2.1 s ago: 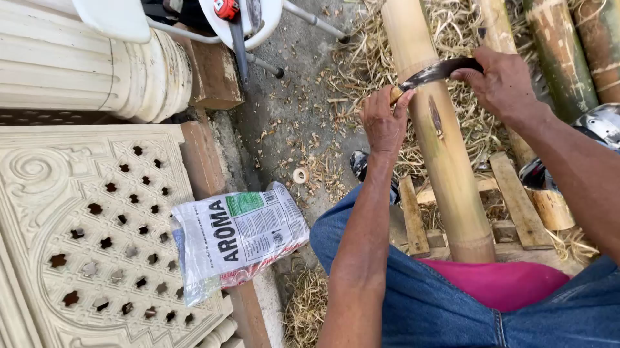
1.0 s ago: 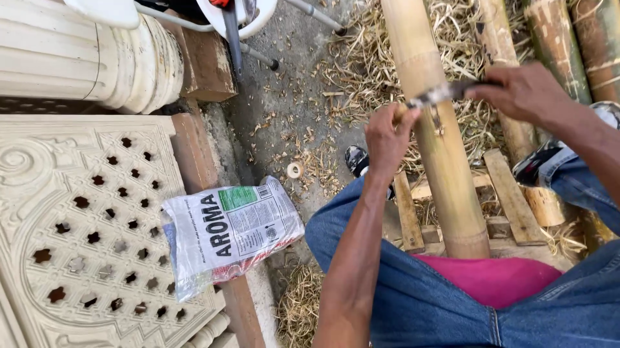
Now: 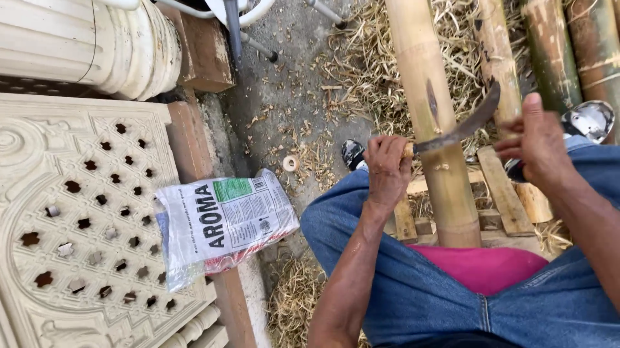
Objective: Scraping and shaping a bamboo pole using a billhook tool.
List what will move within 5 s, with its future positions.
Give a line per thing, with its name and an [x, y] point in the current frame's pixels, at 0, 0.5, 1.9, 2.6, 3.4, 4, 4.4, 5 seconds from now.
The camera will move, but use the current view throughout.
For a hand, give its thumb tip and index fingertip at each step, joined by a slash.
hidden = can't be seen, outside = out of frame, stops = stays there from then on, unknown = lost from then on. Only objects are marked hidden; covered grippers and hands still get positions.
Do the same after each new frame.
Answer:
curved billhook knife: [448, 140] [450, 167] [445, 117] [451, 106] [360, 135] [370, 134] [449, 124] [433, 74]
pale scraped bamboo pole: [433, 111] [433, 111] [433, 111] [433, 111] [429, 93] [440, 124] [430, 96] [430, 96]
left hand: [409, 160]/[406, 143] [407, 163]/[407, 155] [398, 117]/[398, 113] [406, 103]/[402, 97] [387, 150]/[388, 155] [372, 146]/[361, 147] [399, 118]/[395, 115] [381, 68]/[385, 61]
right hand: [535, 93]/[524, 116] [501, 124]/[492, 141] [501, 72]/[490, 92] [505, 63]/[492, 85] [423, 70]/[409, 82] [427, 123]/[465, 106] [511, 76]/[491, 99] [492, 16]/[482, 44]

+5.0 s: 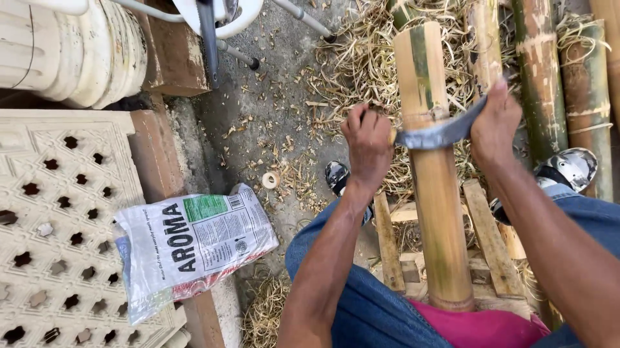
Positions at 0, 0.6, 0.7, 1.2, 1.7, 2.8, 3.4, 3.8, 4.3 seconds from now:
curved billhook knife: [436, 136] [438, 127] [440, 143] [437, 107] [438, 77] [432, 107] [426, 53] [431, 94] [436, 152]
left hand: [380, 126]/[386, 120] [382, 127]/[387, 123] [383, 125]/[389, 120] [383, 91]/[389, 86] [384, 79]/[387, 80] [379, 98]/[378, 97] [377, 53]/[375, 53] [377, 80]/[377, 86] [395, 143]/[386, 146]
right hand: [503, 81]/[489, 107] [502, 88]/[490, 114] [505, 81]/[492, 106] [512, 44]/[489, 69] [507, 25]/[491, 53] [495, 43]/[486, 71] outside/[478, 7] [501, 42]/[487, 65] [500, 97]/[488, 123]

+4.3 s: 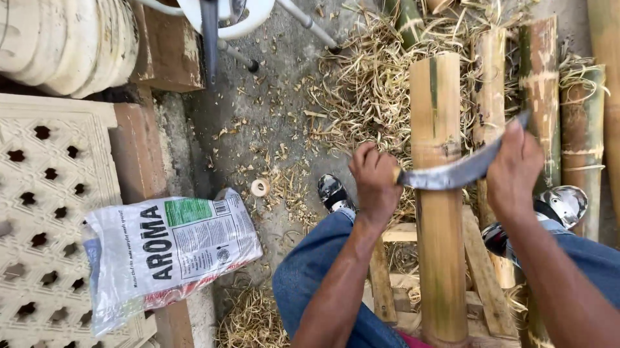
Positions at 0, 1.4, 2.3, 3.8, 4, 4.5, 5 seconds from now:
curved billhook knife: [446, 176] [434, 86] [432, 70] [440, 134] [441, 134] [443, 137] [448, 25]
left hand: [402, 162]/[393, 165] [388, 81]/[382, 83] [390, 88]/[383, 82] [380, 112]/[385, 112] [387, 120]/[385, 121] [390, 116]/[390, 117] [397, 37]/[395, 38]
right hand: [518, 125]/[503, 151] [521, 28]/[509, 44] [510, 29]/[506, 25] [506, 93]/[490, 111] [507, 92]/[490, 115] [502, 103]/[487, 120] outside/[525, 17]

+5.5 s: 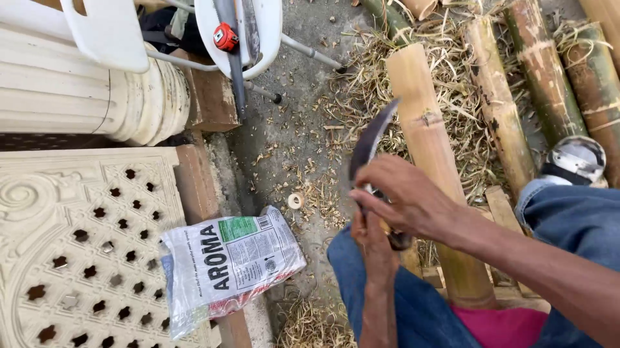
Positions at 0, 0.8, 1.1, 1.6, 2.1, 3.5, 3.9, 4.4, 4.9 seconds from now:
curved billhook knife: [363, 166] [380, 149] [381, 154] [381, 154] [379, 164] [380, 149] [379, 180] [384, 158] [383, 158]
left hand: [369, 201]/[378, 201] [386, 161]/[395, 175] [389, 167]/[398, 179] [384, 169]/[395, 185] [381, 184]/[393, 199] [385, 165]/[391, 179] [376, 197]/[382, 210] [389, 174]/[394, 189] [388, 173]/[398, 187]
right hand: [362, 190]/[367, 188] [361, 124]/[381, 132] [364, 129]/[383, 136] [359, 136]/[377, 144] [353, 151]/[373, 157] [359, 126]/[378, 135] [355, 148]/[376, 162] [365, 135]/[383, 144] [356, 140]/[379, 150]

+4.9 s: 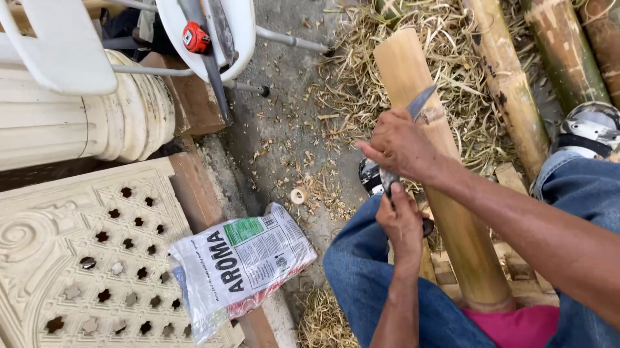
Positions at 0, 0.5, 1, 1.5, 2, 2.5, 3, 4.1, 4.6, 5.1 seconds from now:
curved billhook knife: [389, 168] [388, 199] [389, 168] [383, 207] [388, 195] [386, 186] [379, 166] [408, 139] [403, 127] [398, 120]
left hand: [396, 186]/[409, 198] [392, 218]/[408, 230] [397, 186]/[409, 199] [388, 225]/[401, 239] [392, 211]/[405, 224] [390, 206]/[406, 220] [377, 195]/[382, 194] [420, 162]/[378, 165] [413, 148]/[377, 156] [405, 140]/[370, 146]
right hand: [358, 151]/[385, 159] [359, 182]/[387, 188] [359, 151]/[381, 155] [355, 195]/[378, 196] [358, 176]/[382, 179] [354, 171]/[379, 175] [406, 113]/[415, 108] [453, 68]/[462, 97] [449, 61]/[456, 94] [443, 46]/[450, 81]

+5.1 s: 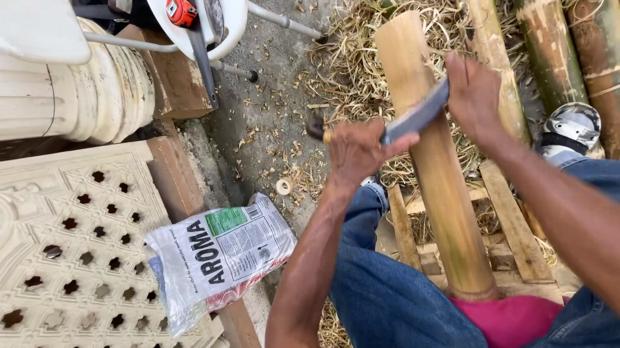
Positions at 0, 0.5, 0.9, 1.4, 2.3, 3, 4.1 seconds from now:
curved billhook knife: [405, 125] [410, 145] [407, 130] [411, 133] [415, 148] [420, 146] [419, 112]
left hand: [414, 146]/[377, 150] [420, 160]/[380, 161] [418, 147]/[379, 148] [424, 158]/[383, 158] [429, 164]/[386, 158] [434, 162]/[392, 153] [434, 134]/[389, 129]
right hand: [454, 52]/[457, 87] [459, 80]/[463, 107] [461, 67]/[463, 97] [469, 78]/[468, 112] [476, 87]/[467, 118] [483, 87]/[471, 119] [480, 60]/[469, 94]

